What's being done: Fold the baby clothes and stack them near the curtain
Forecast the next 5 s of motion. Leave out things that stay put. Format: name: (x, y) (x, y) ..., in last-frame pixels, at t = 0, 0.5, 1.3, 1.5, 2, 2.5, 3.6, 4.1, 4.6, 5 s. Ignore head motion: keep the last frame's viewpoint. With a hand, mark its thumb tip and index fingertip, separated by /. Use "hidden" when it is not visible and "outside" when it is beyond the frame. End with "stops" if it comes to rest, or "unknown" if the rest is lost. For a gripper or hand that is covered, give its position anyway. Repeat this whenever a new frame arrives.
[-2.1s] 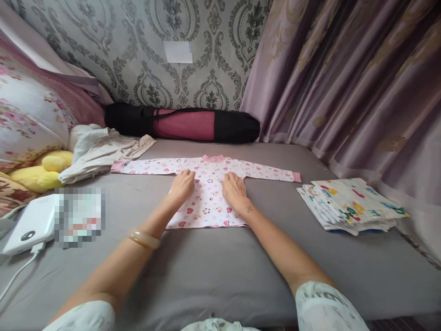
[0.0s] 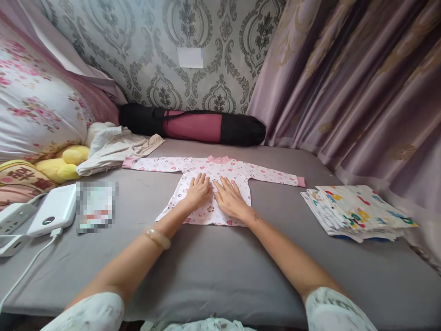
left hand: (210, 188)/(209, 179) (207, 177)/(205, 176) (207, 170)/(201, 163) (209, 166)/(204, 164) (210, 163)/(208, 161) (222, 167)/(220, 162) (223, 167)/(221, 162) (246, 170)/(247, 171) (250, 173)/(249, 171) (252, 175)/(250, 169)
right hand: (216, 195)/(214, 183) (212, 188)/(213, 181) (221, 169)/(225, 167) (228, 167)/(229, 162) (227, 166)/(233, 162) (226, 166)/(227, 161) (286, 175)/(295, 175) (287, 177)/(289, 177) unknown

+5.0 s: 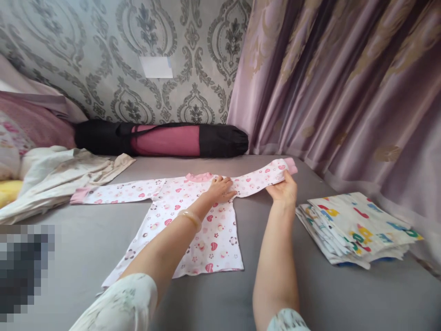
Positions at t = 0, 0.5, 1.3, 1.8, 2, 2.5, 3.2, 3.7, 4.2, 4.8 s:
left hand: (236, 193)/(234, 185) (238, 194)/(235, 182) (176, 174)/(186, 180) (182, 180)/(180, 174) unknown
right hand: (282, 171)/(280, 165) (257, 157)/(247, 150) (186, 193)/(186, 182) (220, 171)/(216, 167) (232, 172)/(229, 168) (215, 185)/(221, 177) (214, 184)/(221, 176) (209, 184)/(216, 175) (197, 187)/(204, 178) (183, 190)/(187, 182)

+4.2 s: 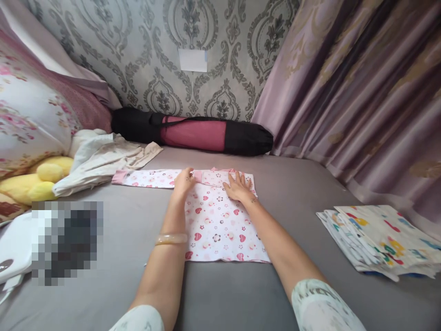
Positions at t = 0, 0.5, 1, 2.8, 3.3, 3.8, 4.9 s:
left hand: (192, 177)/(196, 170) (186, 177)/(190, 172) (180, 177)/(184, 171) unknown
right hand: (223, 182)/(228, 173) (211, 183)/(213, 176) (192, 183)/(196, 174) (185, 179)/(190, 174) (185, 179)/(190, 173) (184, 183)/(189, 174) (233, 176)/(232, 174)

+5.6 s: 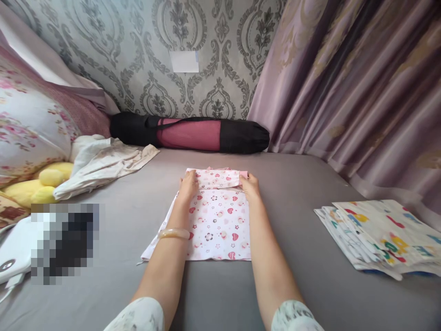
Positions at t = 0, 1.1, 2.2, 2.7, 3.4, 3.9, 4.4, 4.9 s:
left hand: (194, 182)/(198, 171) (214, 182)/(213, 175) (201, 176)/(198, 172) (196, 176)/(193, 172) (210, 178)/(203, 173) (208, 179)/(204, 173) (202, 176)/(203, 172) (193, 173)/(195, 167)
right hand: (239, 175)/(239, 172) (217, 184)/(216, 176) (231, 180)/(236, 173) (238, 179)/(244, 174) (225, 178)/(228, 170) (217, 176)/(220, 169) (208, 176)/(211, 168) (200, 177)/(203, 168)

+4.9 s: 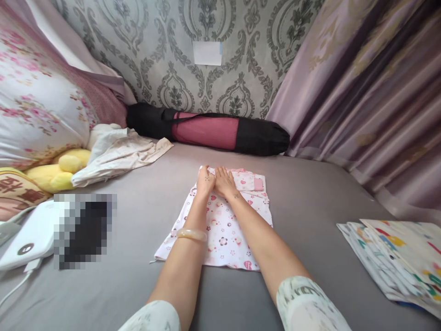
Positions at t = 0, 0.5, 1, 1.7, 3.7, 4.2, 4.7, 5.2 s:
pink patterned long-sleeve baby shirt: (223, 215) (223, 216) (224, 214) (224, 214) (226, 215) (226, 199) (228, 188) (228, 185)
left hand: (207, 172)/(208, 166) (201, 167)/(203, 159) (209, 170)/(211, 163) (222, 179)/(216, 172) (176, 252)/(188, 250) (186, 194)/(186, 191) (196, 167)/(197, 171) (199, 165)/(196, 168)
right hand: (214, 176)/(217, 168) (199, 185)/(197, 169) (226, 175)/(230, 167) (245, 186)/(249, 177) (278, 264)/(261, 258) (273, 210)/(269, 211) (263, 183)/(262, 185) (262, 178)/(264, 181)

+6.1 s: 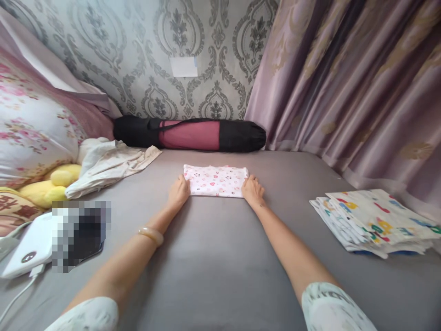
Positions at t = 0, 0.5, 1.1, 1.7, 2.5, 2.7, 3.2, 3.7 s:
left hand: (188, 181)/(184, 181) (190, 179)/(186, 178) (215, 177)/(214, 170) (218, 179)/(216, 171) (215, 177)/(211, 170) (208, 175)/(202, 169) (200, 171)/(194, 166) (197, 172)/(191, 169)
right hand: (248, 181)/(249, 181) (249, 180)/(250, 180) (218, 179)/(215, 171) (221, 178)/(221, 170) (229, 176)/(230, 169) (234, 176)/(238, 169) (239, 173)/(244, 168) (240, 175)/(245, 170)

